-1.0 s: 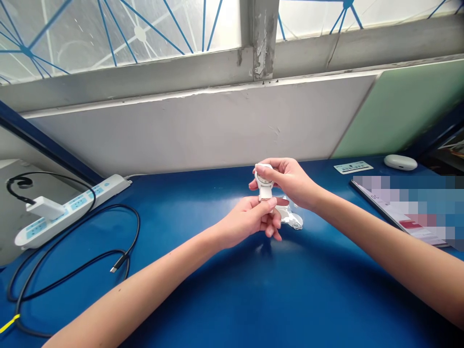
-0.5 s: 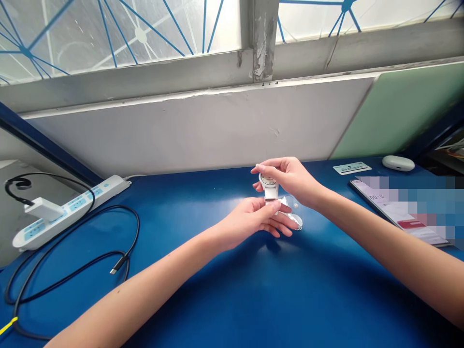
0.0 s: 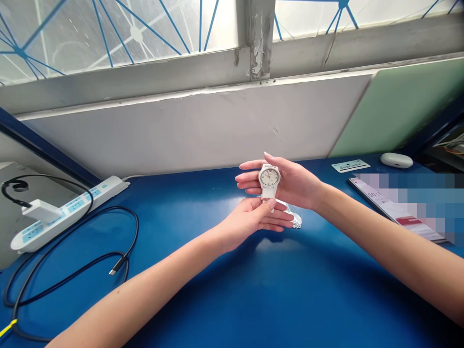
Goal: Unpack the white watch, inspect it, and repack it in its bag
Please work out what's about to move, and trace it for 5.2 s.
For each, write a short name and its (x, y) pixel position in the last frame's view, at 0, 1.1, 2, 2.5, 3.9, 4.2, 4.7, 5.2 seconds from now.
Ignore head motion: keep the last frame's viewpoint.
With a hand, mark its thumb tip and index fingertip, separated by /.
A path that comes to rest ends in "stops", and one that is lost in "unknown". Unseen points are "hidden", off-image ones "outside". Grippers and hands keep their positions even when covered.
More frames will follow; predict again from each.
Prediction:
white wristwatch: (269, 180) (270, 189) (299, 201) (302, 203) (294, 209) hidden hidden hidden
clear plastic bag with white label: (286, 216) (286, 216) (274, 212) (273, 210) (276, 213) (275, 212) (273, 212) (277, 214)
left hand: (284, 197)/(291, 212) (268, 199)/(275, 196) (272, 227)/(267, 200) (269, 220)/(269, 201) (270, 224)/(270, 204) (270, 225)/(269, 204) (270, 224)/(272, 203) (271, 227)/(274, 207)
right hand: (262, 153)/(242, 168) (286, 185)/(274, 180) (314, 203)/(304, 198) (320, 206)/(312, 202) (308, 213)/(296, 215) (307, 215)/(293, 213) (293, 241)/(282, 217) (306, 207)/(299, 208)

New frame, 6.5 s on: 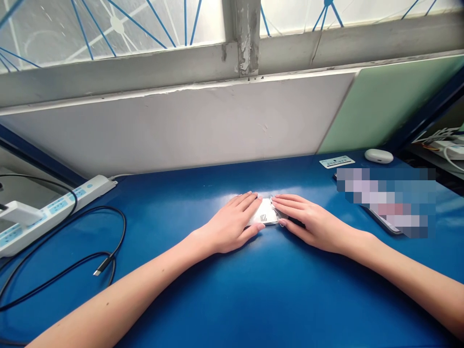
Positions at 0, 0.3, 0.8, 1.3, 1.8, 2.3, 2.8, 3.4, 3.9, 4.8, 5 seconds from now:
white wristwatch: hidden hidden hidden hidden hidden hidden (268, 196) (268, 212) stops
clear plastic bag with white label: (264, 212) (265, 211) (264, 212) (263, 212) (267, 212) (259, 202) (265, 197) (270, 217) stops
right hand: (283, 222)/(267, 208) (283, 218)/(267, 208) (281, 218)/(268, 208) (277, 224)/(267, 208) (282, 208)/(267, 202) (269, 201)/(257, 190) (285, 182)/(280, 185) (274, 194)/(266, 191) (277, 224)/(267, 194) (276, 234)/(267, 195) (277, 234)/(267, 195)

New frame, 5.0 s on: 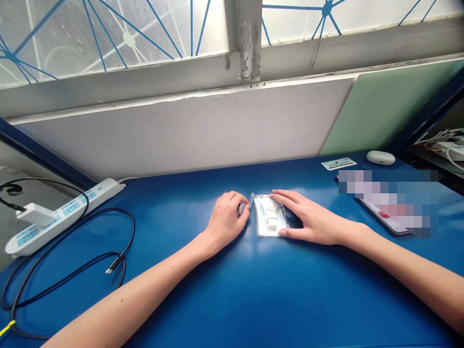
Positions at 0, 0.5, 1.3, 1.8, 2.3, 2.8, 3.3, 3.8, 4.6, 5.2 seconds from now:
white wristwatch: (270, 214) (272, 212) (272, 212) (272, 212) (272, 212) (272, 212) (272, 212) (272, 212) (272, 212) (262, 201)
clear plastic bag with white label: (270, 217) (272, 215) (272, 214) (272, 214) (272, 214) (272, 214) (272, 214) (272, 214) (272, 214) (259, 202)
left hand: (246, 206)/(249, 208) (259, 214)/(256, 195) (269, 243)/(263, 200) (268, 242)/(263, 198) (267, 240)/(263, 196) (264, 239)/(262, 197) (266, 239)/(262, 196) (264, 238)/(259, 196) (266, 236)/(259, 195) (246, 204)/(250, 194)
right hand: (281, 234)/(271, 196) (282, 233)/(272, 196) (287, 232)/(276, 191) (289, 236)/(277, 189) (287, 234)/(276, 189) (285, 230)/(274, 189) (285, 230)/(274, 190) (284, 230)/(274, 191) (284, 230)/(275, 192) (284, 212)/(277, 202)

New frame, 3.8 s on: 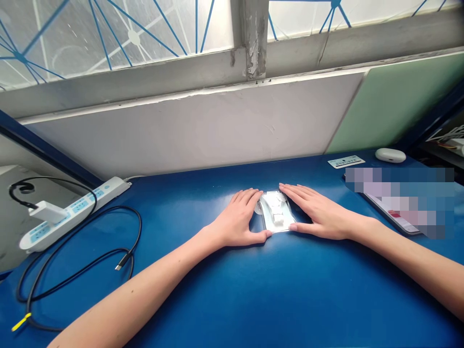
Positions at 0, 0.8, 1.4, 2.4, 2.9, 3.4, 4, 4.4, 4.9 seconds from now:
white wristwatch: (277, 210) (277, 210) (267, 199) (271, 205) (270, 205) (272, 206) (274, 202) hidden hidden
clear plastic bag with white label: (277, 212) (277, 212) (265, 200) (269, 206) (269, 206) (271, 207) (274, 204) (272, 201) (275, 207)
left hand: (270, 236)/(264, 193) (271, 234)/(264, 192) (251, 202)/(255, 191) (264, 219)/(259, 193) (260, 227)/(256, 195) (265, 229)/(257, 198) (264, 220)/(256, 196) (260, 211)/(257, 191) (265, 223)/(257, 189)
right hand: (290, 227)/(279, 188) (290, 228)/(280, 189) (289, 210)/(282, 200) (286, 217)/(280, 193) (289, 221)/(279, 189) (291, 219)/(280, 190) (291, 221)/(279, 191) (292, 202)/(285, 195) (292, 198)/(282, 189)

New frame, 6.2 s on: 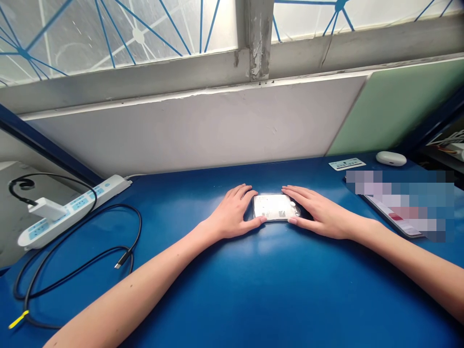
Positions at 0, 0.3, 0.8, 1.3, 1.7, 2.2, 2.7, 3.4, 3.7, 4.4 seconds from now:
left hand: (266, 221)/(259, 195) (266, 221)/(260, 194) (266, 221)/(260, 194) (268, 229)/(261, 198) (267, 231)/(261, 198) (264, 227)/(262, 198) stops
right hand: (291, 221)/(280, 192) (291, 221)/(281, 191) (290, 221)/(280, 191) (291, 217)/(282, 192) (286, 216)/(282, 193) (286, 216)/(281, 192) (291, 207)/(283, 192) (293, 205)/(280, 196) stops

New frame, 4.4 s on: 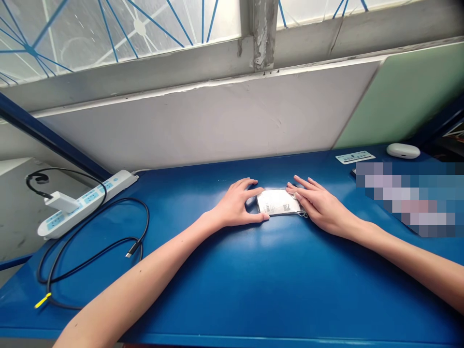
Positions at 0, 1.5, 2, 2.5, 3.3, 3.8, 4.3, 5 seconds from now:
right hand: (296, 196)/(282, 188) (295, 201)/(287, 193) (295, 210)/(284, 201) (291, 209)/(285, 203) (292, 207)/(284, 203) (294, 208)/(287, 203) (298, 207)/(289, 202) (291, 208)/(284, 201)

